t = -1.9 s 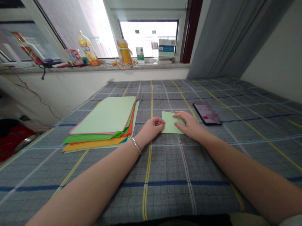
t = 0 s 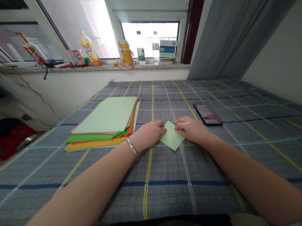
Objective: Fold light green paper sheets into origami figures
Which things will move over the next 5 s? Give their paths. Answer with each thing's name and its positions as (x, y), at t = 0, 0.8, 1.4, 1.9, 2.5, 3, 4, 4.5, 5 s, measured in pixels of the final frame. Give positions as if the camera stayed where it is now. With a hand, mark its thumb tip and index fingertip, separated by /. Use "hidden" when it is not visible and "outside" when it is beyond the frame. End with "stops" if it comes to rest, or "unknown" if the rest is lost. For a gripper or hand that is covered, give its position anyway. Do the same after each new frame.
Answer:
small folded light green origami paper: (172, 136) (173, 138) (173, 136) (173, 133) (173, 130) (173, 128) (171, 128) (169, 128) (168, 128)
right hand: (178, 129)/(173, 131) (173, 127)/(169, 124) (179, 129)/(173, 121) (184, 131)/(177, 132) (183, 139)/(178, 137) (186, 132)/(188, 134) (176, 132)/(182, 134) (173, 128)/(179, 131) (173, 127)/(177, 129)

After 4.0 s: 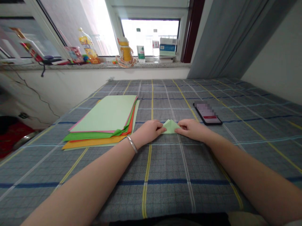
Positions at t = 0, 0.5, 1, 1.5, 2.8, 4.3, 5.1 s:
left hand: (166, 129)/(161, 134) (156, 132)/(153, 135) (158, 132)/(153, 135) (155, 134)/(152, 136) (159, 135)/(155, 130) (154, 134)/(152, 137) (157, 135)/(152, 138)
right hand: (176, 131)/(181, 133) (173, 127)/(179, 130) stops

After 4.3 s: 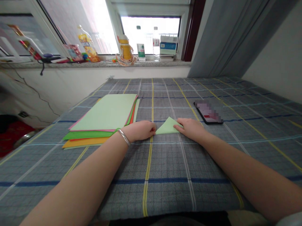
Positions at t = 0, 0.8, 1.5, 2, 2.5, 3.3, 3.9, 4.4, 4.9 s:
small folded light green origami paper: (168, 127) (169, 126) (168, 127) (174, 127) (177, 128) (176, 127) (177, 128) (177, 128) (171, 128)
left hand: (155, 133)/(152, 135) (158, 134)/(152, 137) (155, 127)/(152, 128) (172, 132)/(173, 121) (174, 130)/(175, 121) (177, 130)/(175, 120) (178, 131)/(177, 121) (174, 131)/(177, 121) (164, 132)/(169, 122)
right hand: (175, 126)/(178, 127) (175, 126)/(179, 126) (175, 127)/(178, 127) (177, 127)/(183, 131) (184, 130)/(189, 133) (179, 131)/(188, 132) (182, 132)/(188, 133) (186, 132)/(191, 132) (183, 132)/(178, 131)

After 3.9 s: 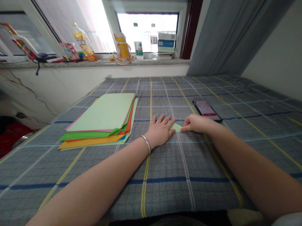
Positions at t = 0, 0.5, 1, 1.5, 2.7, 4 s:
small folded light green origami paper: (176, 127) (176, 127) (169, 127) (165, 127) (169, 127) (169, 125)
left hand: (176, 130)/(176, 120) (172, 130)/(175, 120) (163, 131)/(168, 121) (155, 133)/(163, 122) (162, 133)/(167, 122) (162, 132)/(166, 120)
right hand: (181, 131)/(187, 132) (185, 131)/(190, 131) (182, 131)/(176, 130) (169, 130)/(173, 129) (177, 133)/(184, 128) (174, 128)/(178, 124)

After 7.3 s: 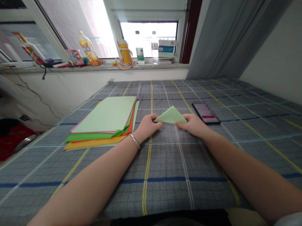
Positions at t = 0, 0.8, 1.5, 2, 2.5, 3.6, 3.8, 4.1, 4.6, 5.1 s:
small folded light green origami paper: (172, 116) (173, 114) (169, 117) (167, 117) (167, 118) (169, 124) (169, 125) stops
left hand: (161, 124)/(160, 125) (164, 118)/(164, 113) (172, 123)/(167, 106) (170, 120)/(169, 108) (170, 121)/(167, 112) (166, 126)/(167, 111) (165, 126)/(168, 111) (165, 124)/(172, 114) (161, 127)/(172, 115) (170, 129)/(170, 117)
right hand: (176, 125)/(177, 126) (176, 120)/(179, 125) (173, 118)/(171, 119) (169, 124)/(166, 112) (168, 124)/(165, 114) (174, 121)/(169, 114) (174, 122)/(168, 115) (172, 120)/(167, 119) (175, 123)/(167, 118) (170, 128)/(168, 119)

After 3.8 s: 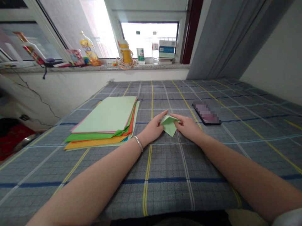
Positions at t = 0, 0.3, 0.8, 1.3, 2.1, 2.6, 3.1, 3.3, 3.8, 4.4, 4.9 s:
left hand: (165, 127)/(169, 111) (166, 124)/(172, 114) (162, 127)/(173, 116) (171, 130)/(171, 117) (164, 128)/(167, 121) (163, 127)/(166, 122) (163, 127)/(166, 123) (163, 127)/(168, 122) (162, 128)/(167, 125) (166, 129)/(169, 127) (170, 132)/(171, 123)
right hand: (175, 122)/(169, 116) (173, 121)/(168, 119) (176, 123)/(168, 119) (170, 128)/(169, 120) (176, 126)/(172, 125) (176, 125)/(171, 121) (177, 125)/(168, 121) (177, 126)/(170, 121) (174, 130)/(170, 124) (171, 131)/(170, 123) (170, 134)/(171, 124)

